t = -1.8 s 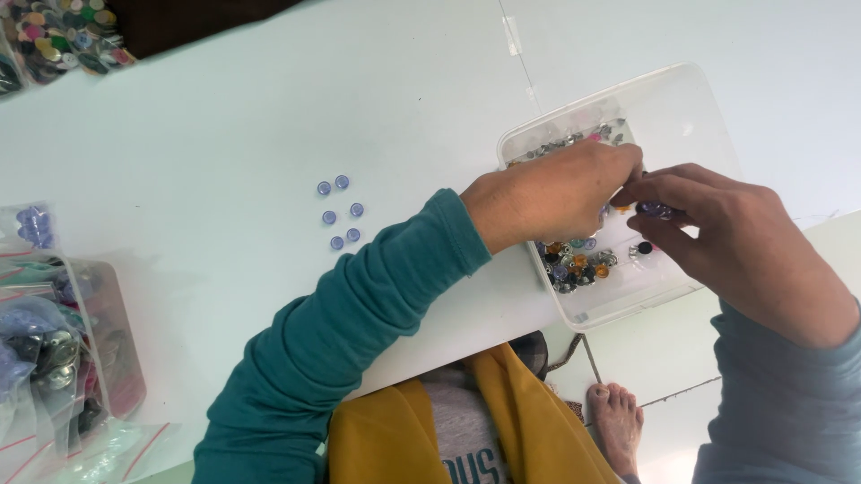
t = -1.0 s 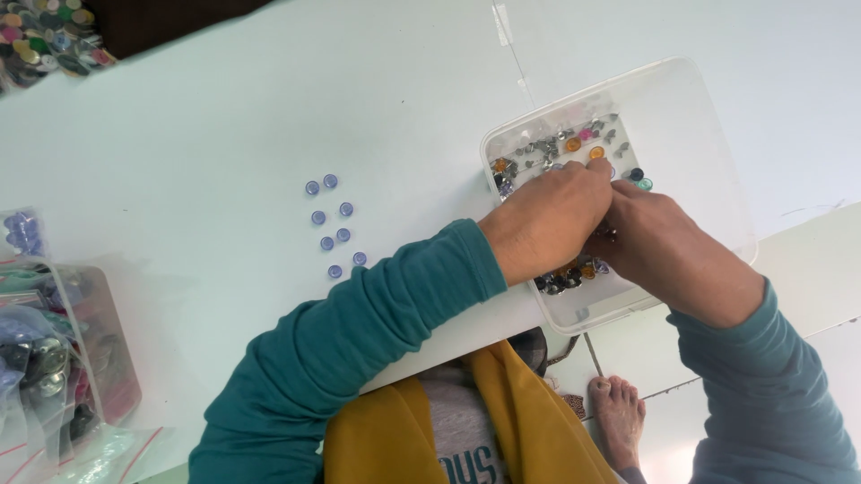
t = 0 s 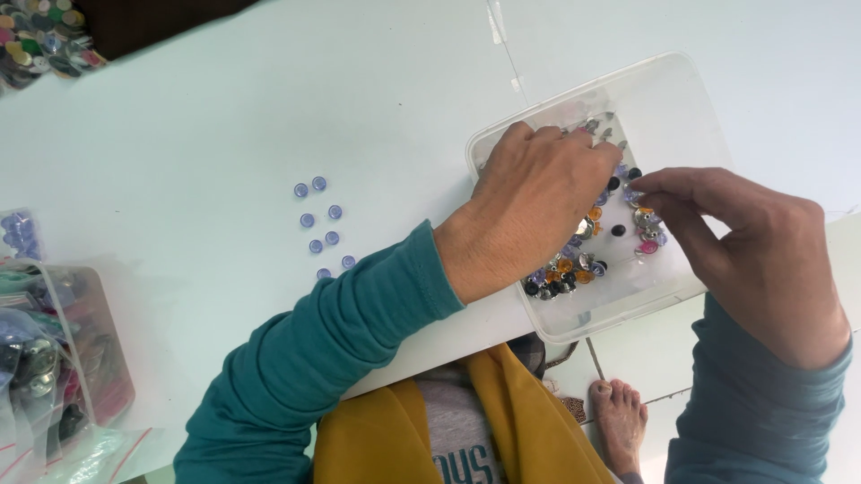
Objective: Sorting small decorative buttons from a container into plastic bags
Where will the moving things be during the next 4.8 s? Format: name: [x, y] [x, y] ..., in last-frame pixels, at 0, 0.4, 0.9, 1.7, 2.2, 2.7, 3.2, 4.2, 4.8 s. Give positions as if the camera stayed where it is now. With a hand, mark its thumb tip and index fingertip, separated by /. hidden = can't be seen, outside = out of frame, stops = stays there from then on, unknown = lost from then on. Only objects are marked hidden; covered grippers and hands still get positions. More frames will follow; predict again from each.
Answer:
translucent purple button: hidden hidden hidden [597, 185] [384, 307] [368, 290] [367, 290] [361, 285] hidden
left hand: [567, 182]/[593, 177] [577, 180]/[593, 187] [592, 192]/[601, 179] [543, 194]/[544, 193] [311, 311]/[307, 299] [317, 314]/[310, 308] [311, 315]/[304, 302] [558, 272]/[568, 293] [543, 225]/[555, 187]
right hand: [655, 205]/[642, 184] [629, 188]/[620, 191] [612, 213]/[618, 204] [588, 206]/[590, 176] [365, 327]/[355, 311] [348, 307]/[346, 293] [351, 308]/[342, 289] [641, 276]/[569, 288] [589, 231]/[568, 140]

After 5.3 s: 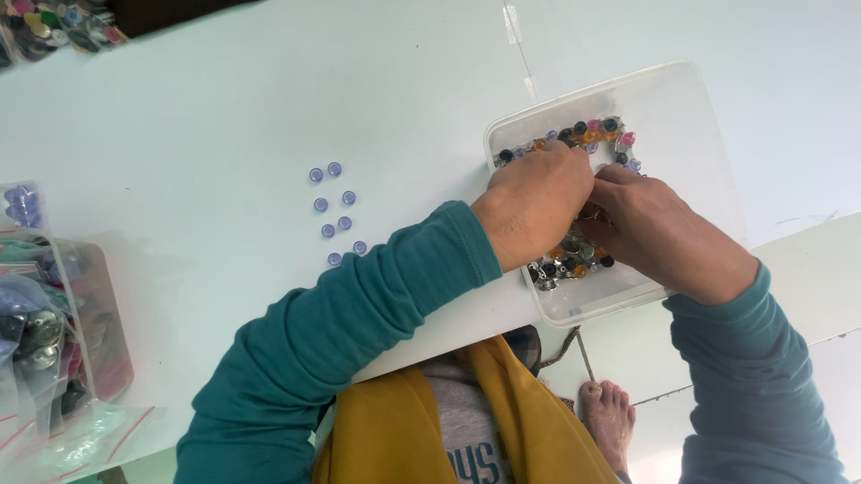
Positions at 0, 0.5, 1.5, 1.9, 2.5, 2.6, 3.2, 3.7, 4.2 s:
translucent purple button: hidden hidden hidden hidden hidden hidden [460, 220] [332, 320] [330, 309]
translucent purple button: hidden hidden hidden hidden hidden hidden [575, 221] [365, 311] [348, 317]
left hand: [553, 201]/[566, 177] [545, 185]/[578, 172] [578, 155]/[586, 170] [597, 160]/[583, 159] [583, 158]/[573, 163] [583, 158]/[572, 164] [453, 240]/[438, 230] [330, 328]/[319, 323] [335, 320]/[315, 309]
right hand: [577, 224]/[571, 216] [618, 199]/[593, 188] [603, 169]/[609, 145] [606, 176]/[609, 145] [586, 201]/[583, 195] [587, 198]/[584, 193] [586, 225]/[586, 205] [377, 310]/[364, 303] [362, 318]/[353, 306]

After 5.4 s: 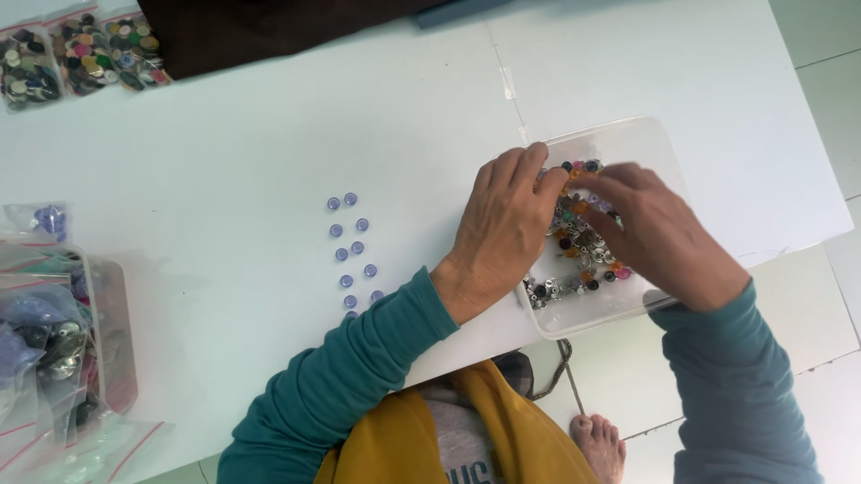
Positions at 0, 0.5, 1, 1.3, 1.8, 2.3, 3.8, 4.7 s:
left hand: [535, 187]/[556, 175] [526, 183]/[548, 154] [517, 179]/[546, 160] [512, 181]/[539, 148] [509, 185]/[538, 148] [542, 198]/[551, 166] [542, 284]/[548, 307] [543, 228]/[553, 230]
right hand: [581, 220]/[569, 176] [548, 288]/[521, 260] [562, 232]/[550, 174] [578, 295]/[582, 246] [523, 244]/[507, 220] [572, 280]/[553, 239] [657, 283]/[603, 301] [587, 227]/[581, 219]

